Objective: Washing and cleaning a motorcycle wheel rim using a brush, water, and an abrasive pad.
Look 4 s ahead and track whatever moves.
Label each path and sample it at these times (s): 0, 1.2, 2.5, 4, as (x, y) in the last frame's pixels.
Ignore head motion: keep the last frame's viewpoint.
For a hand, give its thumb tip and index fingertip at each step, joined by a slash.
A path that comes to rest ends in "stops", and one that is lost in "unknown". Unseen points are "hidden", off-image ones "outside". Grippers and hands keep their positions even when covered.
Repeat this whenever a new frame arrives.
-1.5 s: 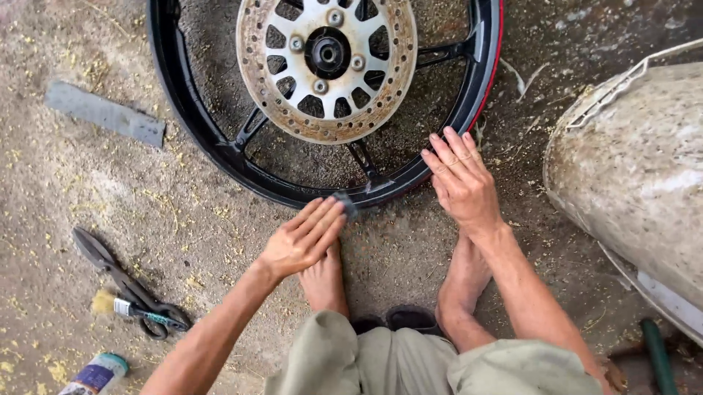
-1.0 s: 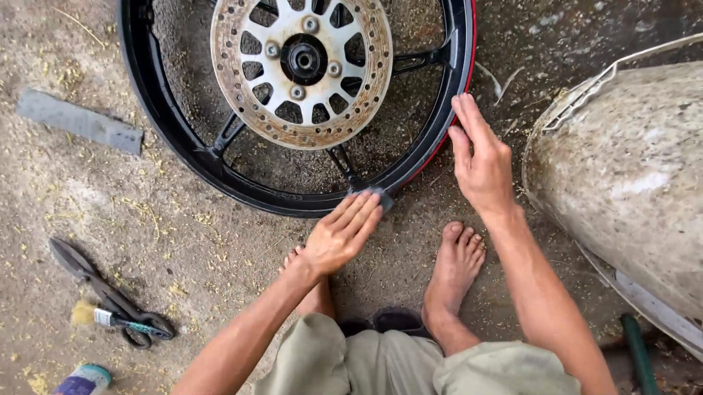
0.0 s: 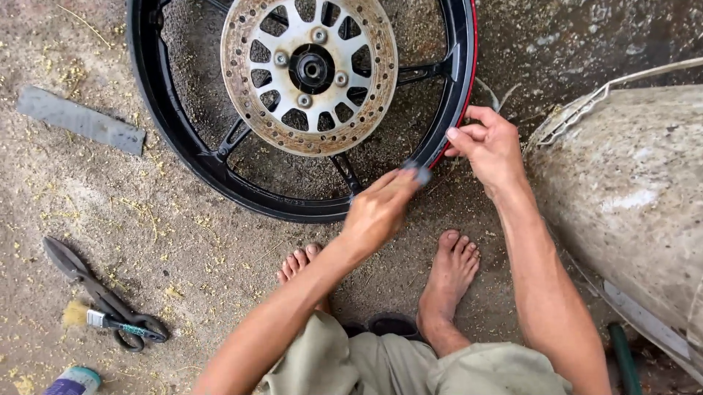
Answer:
black motorcycle wheel rim with brake disc: (311, 69) (312, 66) (307, 72) (276, 88)
small grey abrasive pad: (417, 173) (449, 133) (434, 164) (318, 212)
left hand: (395, 195)/(414, 184) (430, 156)/(446, 145) (421, 193)/(430, 183) (321, 212)/(320, 199)
right hand: (452, 134)/(460, 112) (457, 127)/(447, 117) (460, 124)/(453, 120) (438, 256)/(465, 247)

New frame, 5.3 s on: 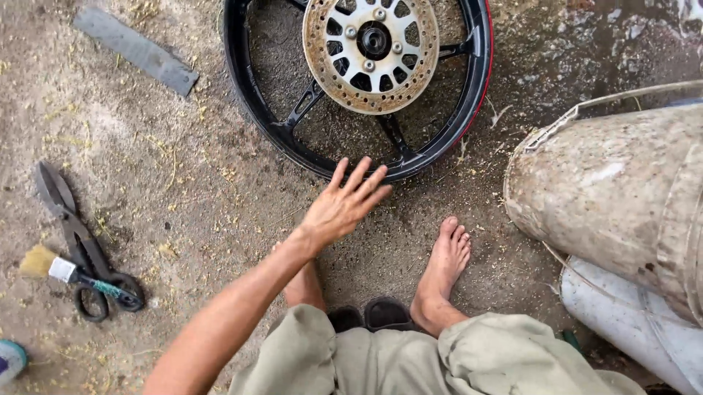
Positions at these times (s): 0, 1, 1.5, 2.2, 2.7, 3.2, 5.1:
black motorcycle wheel rim with brake disc: (372, 42) (377, 26) (370, 25) (367, 35) (376, 26) (378, 24) (359, 68)
small grey abrasive pad: hidden (338, 201) (383, 174) (445, 137) hidden hidden (268, 143)
left hand: (351, 209)/(383, 192) (322, 204)/(341, 182) (383, 206)/(407, 186) (426, 148)/(446, 137) (410, 187)/(442, 162) (403, 190)/(432, 167) (241, 154)/(268, 139)
right hand: (643, 239)/(571, 208) (440, 166)/(432, 154) (436, 162)/(463, 150) (463, 141)/(453, 149) (461, 138)/(455, 144) (460, 138)/(454, 145) (429, 163)/(474, 141)

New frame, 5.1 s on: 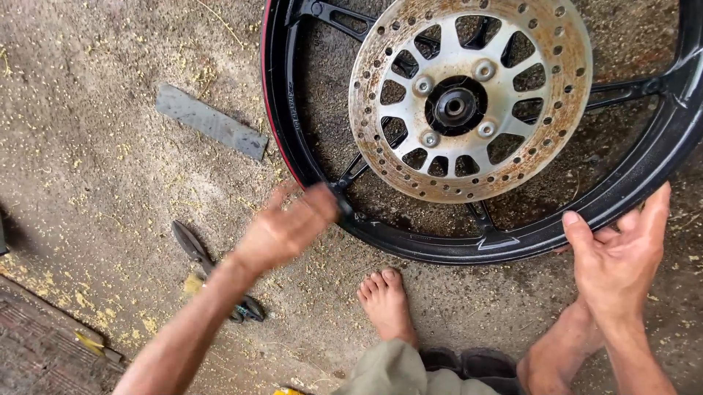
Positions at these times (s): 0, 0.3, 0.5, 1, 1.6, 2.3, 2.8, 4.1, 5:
small grey abrasive pad: (341, 203) (344, 208) (304, 134) (318, 195) (305, 171) (316, 173) (376, 235) (374, 244) (436, 271)
left hand: (314, 215)/(338, 206) (314, 219)/(344, 213) (276, 162)/(310, 147) (279, 181)/(317, 177) (279, 179)/(297, 162) (286, 180)/(283, 180) (341, 237)/(361, 222) (357, 236)/(362, 238) (411, 267)/(418, 268)
right hand: (569, 215)/(672, 187) (566, 216)/(671, 191) (573, 215)/(677, 189) (572, 216)/(675, 186) (578, 212)/(683, 179) (577, 212)/(679, 179) (581, 206)/(688, 179) (568, 210)/(679, 179) (567, 211)/(681, 181)

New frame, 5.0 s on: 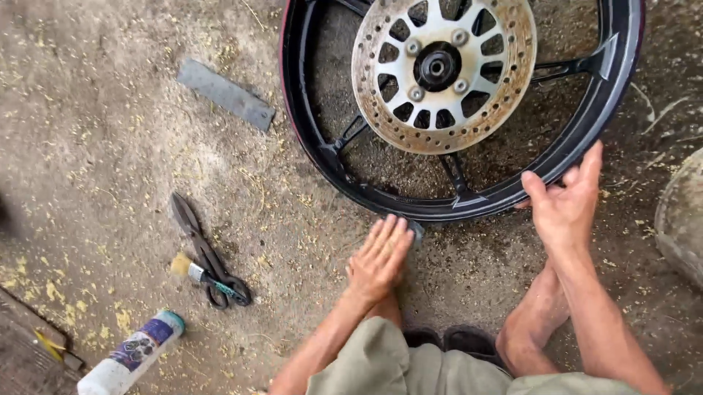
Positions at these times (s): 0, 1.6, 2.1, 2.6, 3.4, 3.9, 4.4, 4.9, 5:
black motorcycle wheel rim with brake disc: (438, 67) (441, 80) (436, 81) (436, 82) (438, 81) (444, 79) stops
small grey abrasive pad: (415, 230) (450, 223) (531, 193) (547, 202) (642, 52) (484, 216) (549, 194) (384, 206) (442, 219)
left hand: (393, 231)/(399, 224) (433, 236)/(446, 223) (493, 217)/(535, 194) (523, 206)/(545, 203) (598, 107)/(649, 54) (453, 235)/(488, 223) (506, 223)/(552, 199) (372, 223)/(388, 211) (407, 231)/(424, 219)
right hand: (522, 175)/(605, 144) (546, 268)/(572, 261) (553, 275)/(576, 265) outside outside (531, 251)/(561, 236) (553, 281)/(570, 254) (506, 217)/(503, 202) (506, 217)/(505, 203)

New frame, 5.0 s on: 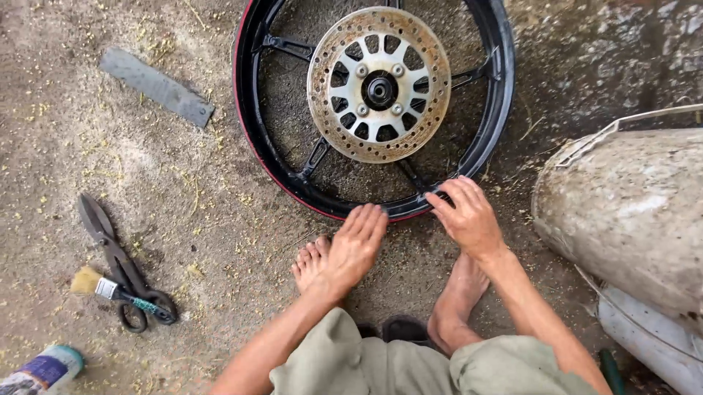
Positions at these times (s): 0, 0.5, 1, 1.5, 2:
small grey abrasive pad: (381, 211) (397, 206) (369, 213) (306, 194) (321, 202)
left hand: (352, 223)/(366, 211) (382, 222)/(392, 212) (370, 221)/(376, 217) (313, 219)/(324, 211) (321, 222)/(333, 213)

